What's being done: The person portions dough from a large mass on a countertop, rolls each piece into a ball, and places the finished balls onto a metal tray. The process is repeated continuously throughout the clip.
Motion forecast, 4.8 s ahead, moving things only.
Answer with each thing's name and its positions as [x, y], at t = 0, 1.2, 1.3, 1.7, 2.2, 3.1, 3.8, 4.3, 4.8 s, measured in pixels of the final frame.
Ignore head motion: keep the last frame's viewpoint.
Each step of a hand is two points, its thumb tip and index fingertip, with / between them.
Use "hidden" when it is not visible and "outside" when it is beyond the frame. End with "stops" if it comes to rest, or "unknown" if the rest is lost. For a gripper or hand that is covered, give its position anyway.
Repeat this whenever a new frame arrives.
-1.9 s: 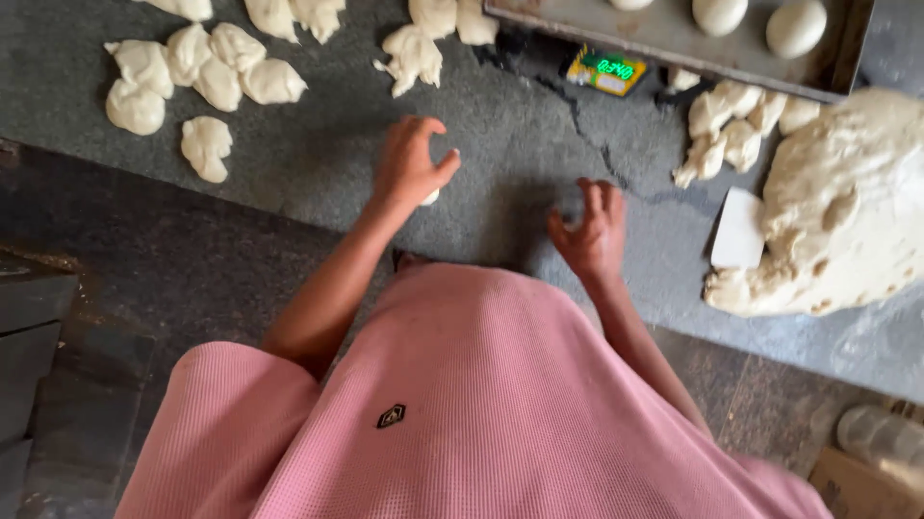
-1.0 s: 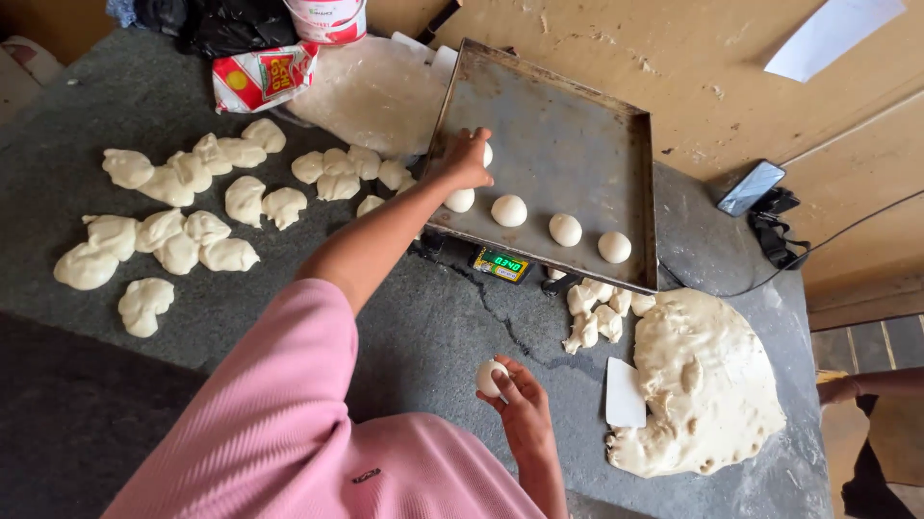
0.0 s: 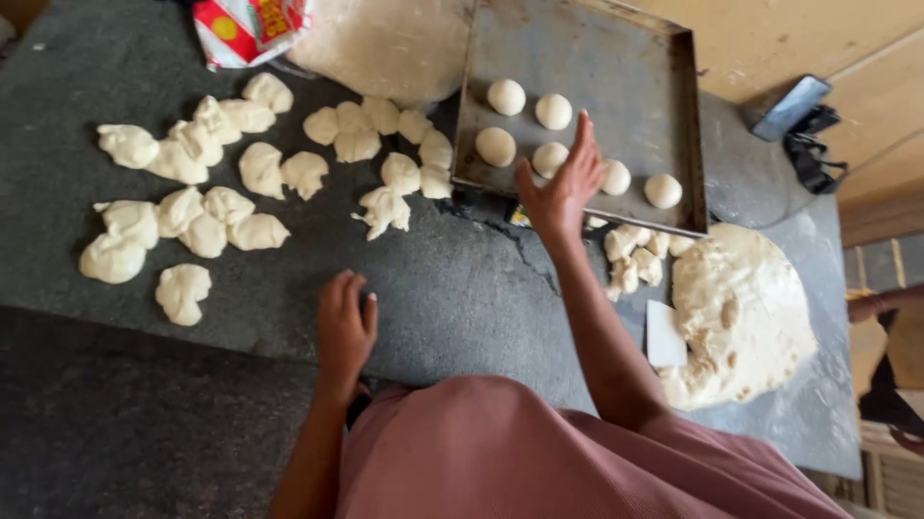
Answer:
oblong dough piece: [183, 293] [183, 293] [183, 293] [183, 293] [183, 293] [225, 280] [189, 279] [169, 267] [192, 258]
small dough portion: [400, 173] [400, 173] [400, 173] [400, 173] [400, 173] [400, 173] [400, 173] [389, 181] [404, 193]
left hand: [373, 293]/[357, 273] [362, 310]/[354, 304] [361, 308]/[354, 302] [368, 305]/[361, 299] [370, 286]/[364, 279] [249, 283]/[227, 279] [189, 275]/[156, 267] [164, 260]/[133, 250] [188, 248]/[169, 252]

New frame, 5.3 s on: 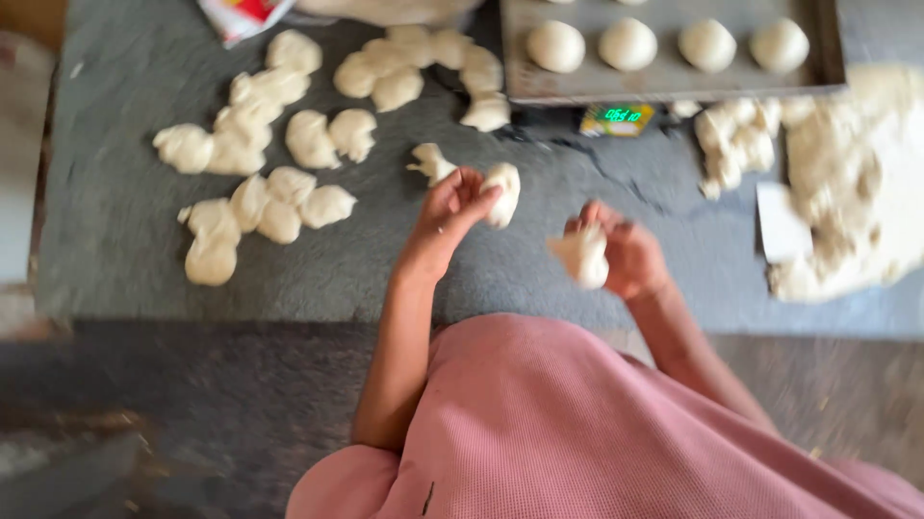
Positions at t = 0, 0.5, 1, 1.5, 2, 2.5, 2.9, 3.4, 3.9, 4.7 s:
oblong dough piece: [501, 195] [530, 189] stops
small dough portion: [583, 255] [616, 253] [531, 259] [394, 242] [384, 232] [403, 238] [384, 289] [414, 220] [436, 233] [461, 268]
small dough portion: [487, 112] [487, 112] [487, 112] [487, 112] [465, 100] [495, 207] [650, 252] [639, 227] [606, 246] [606, 282]
left hand: [493, 192]/[488, 193] [589, 253]/[578, 225] [519, 243]/[511, 238] [395, 236]/[372, 220] [395, 227]/[377, 216] [406, 238]/[402, 229] [377, 277]/[367, 274] [429, 212]/[420, 210] [448, 223]/[438, 227] [470, 243]/[465, 246]
right hand: [618, 225]/[598, 222] [620, 222]/[611, 217] [544, 219]/[533, 209] [436, 138]/[449, 102] [451, 106]/[471, 79] [497, 195]/[486, 182] [672, 240]/[652, 231] [624, 215]/[633, 222] [587, 239]/[597, 235] [584, 260]/[594, 259]

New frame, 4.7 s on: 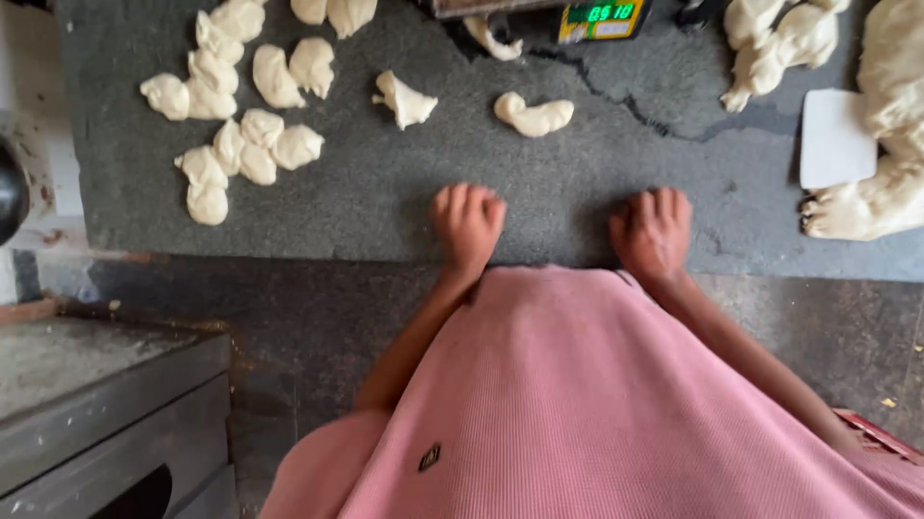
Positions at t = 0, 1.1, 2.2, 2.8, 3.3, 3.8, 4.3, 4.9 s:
small dough portion: [469, 216] [442, 214] [404, 194] [475, 225] [467, 225] [469, 226] [398, 226] [389, 212]
small dough portion: [650, 223] [778, 231] [734, 185] [652, 210] [788, 222] [791, 236] [673, 196] [686, 178]
left hand: [484, 187]/[478, 191] [468, 213]/[450, 198] [434, 177]/[425, 183] [481, 211]/[476, 219] [494, 209]/[471, 205] [491, 213]/[471, 210] [417, 207]/[405, 217] [400, 196]/[392, 203]
right hand: [624, 197]/[635, 197] [765, 221]/[792, 197] [690, 179]/[702, 174] [622, 207]/[634, 202] [770, 209]/[799, 198] [788, 214]/[781, 220] [706, 169]/[670, 187] [655, 177]/[664, 174]

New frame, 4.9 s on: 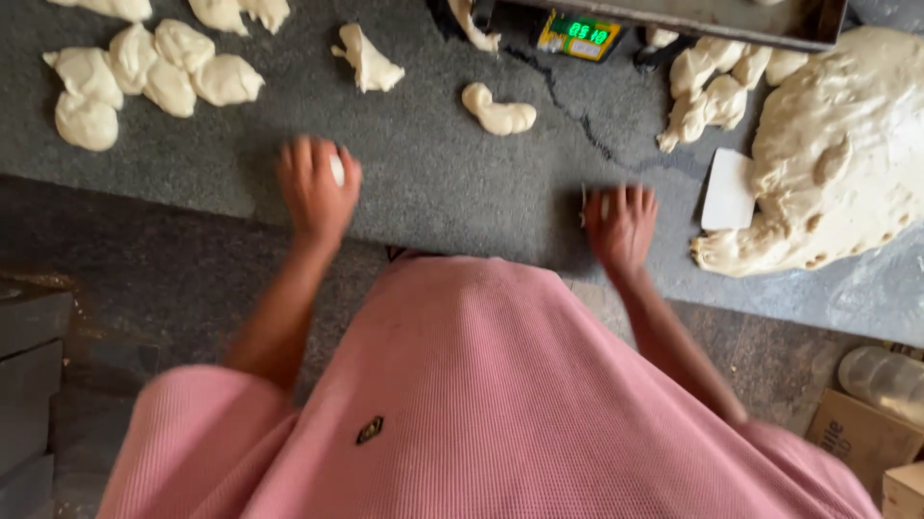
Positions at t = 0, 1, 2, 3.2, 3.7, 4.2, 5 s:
small dough portion: [332, 170] [368, 209] [398, 214] [393, 202] [356, 211] [347, 199] [355, 163]
small dough portion: [609, 211] [566, 243] [662, 206] [604, 218] [610, 243] [614, 232] [634, 205]
left hand: [347, 156]/[337, 160] [384, 190]/[376, 194] [416, 212]/[406, 196] [408, 199]/[399, 192] [371, 192]/[365, 189] [368, 181]/[354, 181] [369, 150]/[361, 156]
right hand: [592, 201]/[600, 200] [551, 224]/[556, 223] [673, 187]/[661, 189] [587, 219]/[586, 222] [594, 215]/[607, 226] [605, 218]/[622, 213] [620, 196]/[632, 192]

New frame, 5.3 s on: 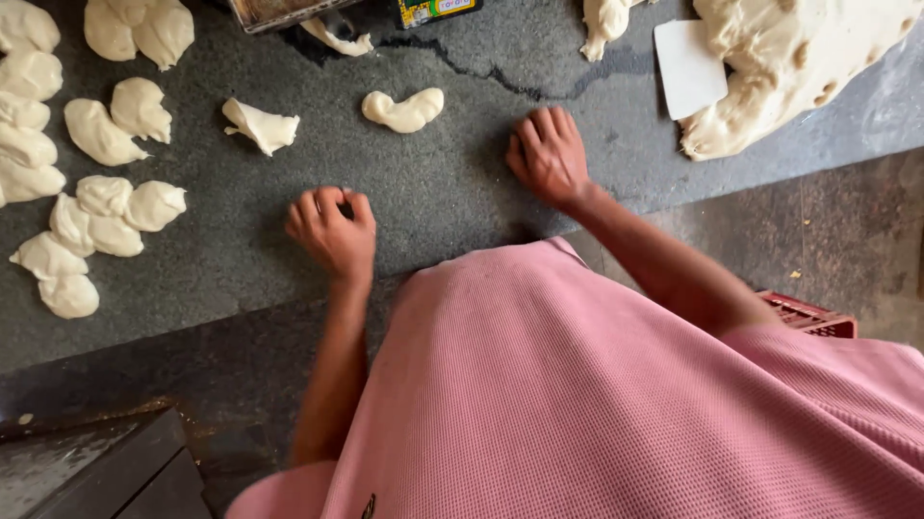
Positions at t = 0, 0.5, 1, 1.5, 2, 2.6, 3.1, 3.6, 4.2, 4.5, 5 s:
small dough portion: [335, 213] [321, 197] [322, 190] [334, 199] [324, 201] outside outside stops
small dough portion: [543, 144] [510, 151] [525, 130] [512, 160] [509, 151] [529, 104] outside outside outside stops
left hand: [337, 192]/[332, 200] [326, 176]/[322, 180] [327, 172]/[321, 179] [347, 185]/[337, 180] [357, 209]/[312, 180] [335, 11]/outside outside [336, 23]/outside [329, 195]/[255, 173] [383, 202]/[309, 161] [389, 190]/[318, 148]
right hand: [522, 136]/[529, 126] [488, 146]/[497, 144] [498, 133]/[506, 130] [494, 167]/[500, 138] [513, 185]/[495, 135] [540, 110]/[519, 78] outside outside outside [567, 112]/[578, 81] outside

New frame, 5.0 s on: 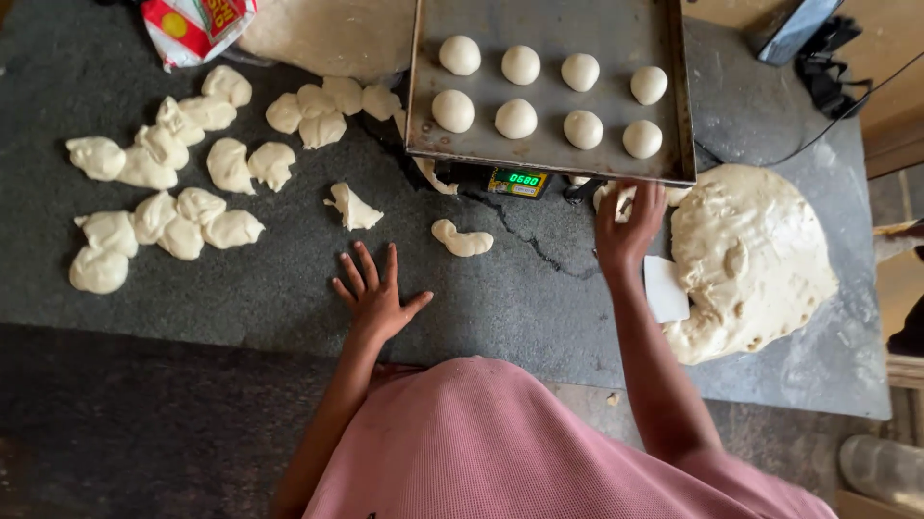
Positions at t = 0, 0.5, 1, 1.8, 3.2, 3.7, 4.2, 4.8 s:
small dough portion: [580, 71] [604, 77] [596, 83] stops
lumpy dough piece: [618, 206] [618, 206] [618, 206] [618, 206] [618, 206] [618, 206] [618, 206] [609, 246]
right hand: [614, 192]/[620, 185] [588, 80]/[598, 66] [642, 93]/[666, 60] [654, 77]/[703, 26] [592, 212]/[615, 194] [586, 217]/[603, 197] [589, 225]/[609, 209] [597, 231]/[618, 217]

